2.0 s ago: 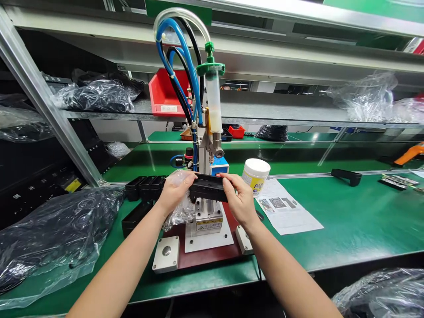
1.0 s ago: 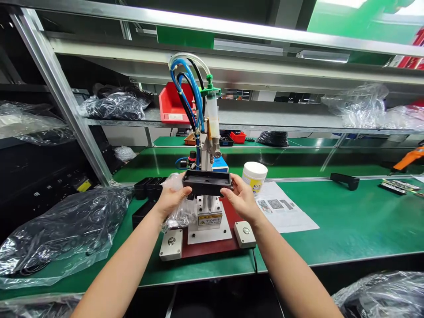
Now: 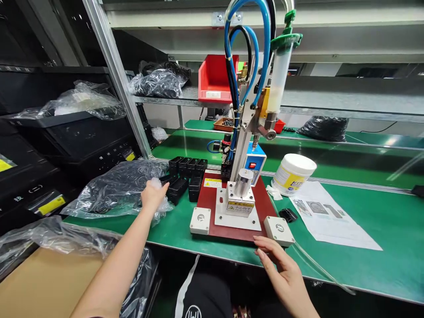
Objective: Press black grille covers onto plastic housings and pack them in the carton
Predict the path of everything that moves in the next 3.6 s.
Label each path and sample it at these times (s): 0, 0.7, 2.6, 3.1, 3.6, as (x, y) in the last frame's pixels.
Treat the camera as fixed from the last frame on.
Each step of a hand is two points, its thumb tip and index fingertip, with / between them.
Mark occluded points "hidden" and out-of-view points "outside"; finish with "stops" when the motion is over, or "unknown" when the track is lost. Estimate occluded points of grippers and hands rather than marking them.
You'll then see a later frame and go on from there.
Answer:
black ribbed grille cover: hidden hidden outside outside (232, 286)
crumpled clear plastic wrap: (159, 199) (166, 214) hidden outside (189, 275)
left hand: (169, 182)/(156, 184) (178, 201)/(165, 196) unknown
right hand: (259, 252)/(255, 245) (254, 266)/(250, 260) unknown

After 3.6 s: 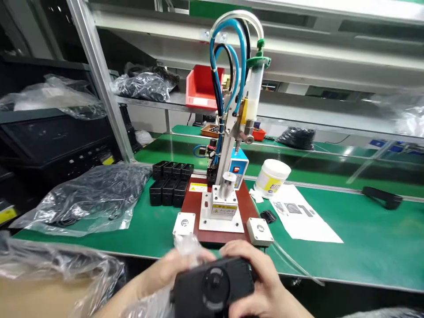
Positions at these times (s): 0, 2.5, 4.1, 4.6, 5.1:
black ribbed grille cover: (213, 287) (230, 178) stops
crumpled clear plastic wrap: (169, 283) (105, 265) (171, 239) (171, 245) (172, 252)
left hand: (192, 257)/(210, 263) (133, 223)/(128, 224) (188, 236)/(188, 229) unknown
right hand: outside/(226, 253) (247, 249)/(248, 227) (250, 195)/(248, 178) (263, 241)/(260, 230) (263, 251)/(262, 237)

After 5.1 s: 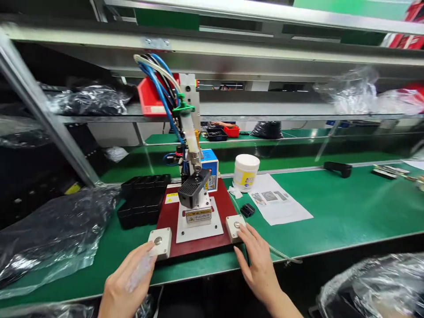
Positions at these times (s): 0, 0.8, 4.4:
crumpled clear plastic wrap: (140, 278) (132, 277) (153, 290)
left hand: (153, 262)/(154, 246) (144, 250)/(140, 251) (170, 306)/(174, 270)
right hand: (240, 247)/(237, 233) (261, 272)/(252, 266) (231, 292)/(236, 253)

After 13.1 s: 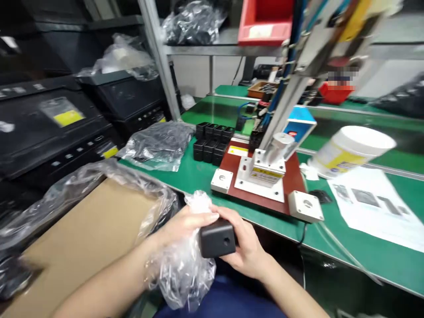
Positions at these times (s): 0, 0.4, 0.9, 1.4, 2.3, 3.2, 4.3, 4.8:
black ribbed grille cover: (217, 238) (258, 249) (257, 248) (257, 241) (280, 166) (279, 153) (288, 146) (288, 146)
crumpled clear plastic wrap: (145, 275) (215, 250) (223, 255) (227, 252) (234, 168) (252, 150) hidden (150, 160)
right hand: (214, 253)/(219, 210) (286, 222)/(254, 226) (289, 225)/(258, 227) (306, 249)/(275, 216) (301, 179)/(315, 156) (293, 155)/(300, 141) unknown

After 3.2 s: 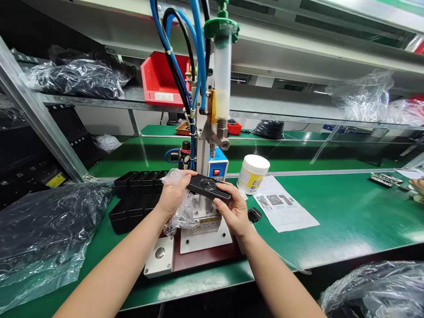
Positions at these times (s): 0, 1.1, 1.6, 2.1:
black ribbed grille cover: (209, 189) (214, 181) stops
crumpled clear plastic wrap: (180, 205) hidden outside outside

